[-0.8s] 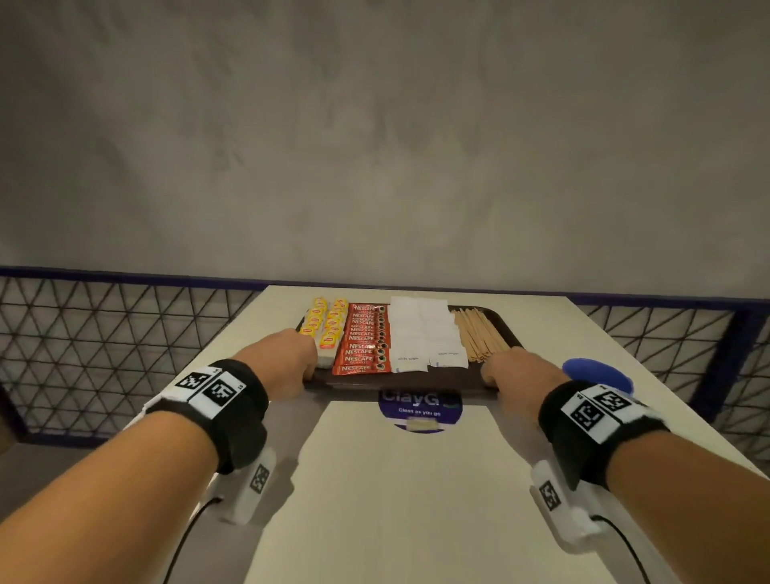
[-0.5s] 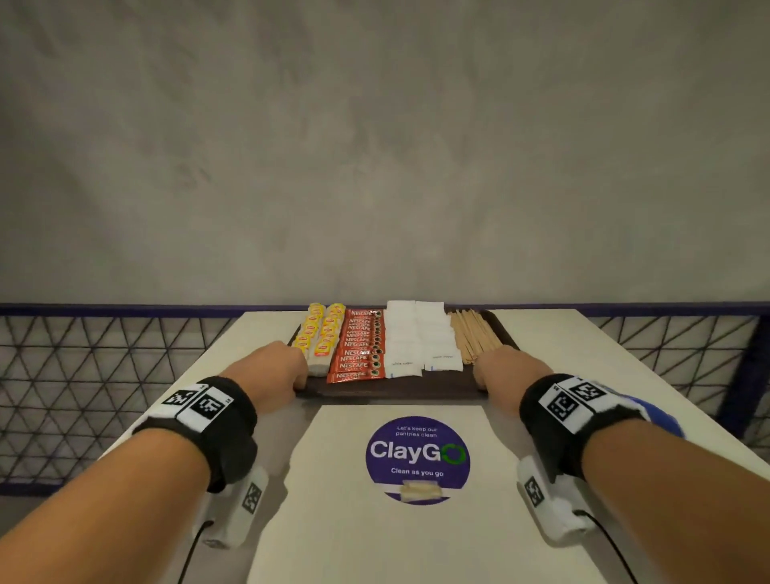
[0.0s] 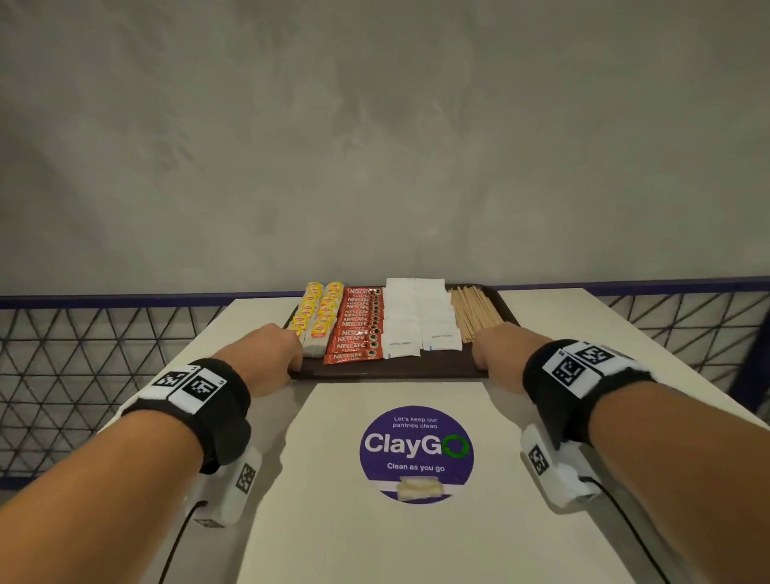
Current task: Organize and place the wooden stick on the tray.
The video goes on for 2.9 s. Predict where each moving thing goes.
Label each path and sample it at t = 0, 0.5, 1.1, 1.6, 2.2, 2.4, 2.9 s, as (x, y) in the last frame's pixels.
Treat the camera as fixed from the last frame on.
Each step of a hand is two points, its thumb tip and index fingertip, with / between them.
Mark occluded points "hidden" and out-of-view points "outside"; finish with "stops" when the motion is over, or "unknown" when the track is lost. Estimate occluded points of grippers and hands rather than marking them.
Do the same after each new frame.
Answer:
blue and white cup: (682, 418) (682, 418) (648, 389) (575, 314) (537, 289) (530, 286) (531, 284)
blue and white cup: hidden (707, 509) (696, 461) (597, 359) (562, 323) (555, 316) (553, 313)
left hand: (288, 372)/(292, 377) (567, 424)/(538, 395) (668, 478)/(678, 476) (569, 364)/(586, 364) (547, 345)/(552, 322) (540, 341)/(547, 309) (540, 332)/(541, 290)
right hand: (490, 369)/(490, 366) (745, 382)/(702, 374) (673, 389)/(657, 404) (597, 334)/(590, 338) (564, 300)/(557, 307) (560, 295)/(543, 300) (554, 284)/(541, 275)

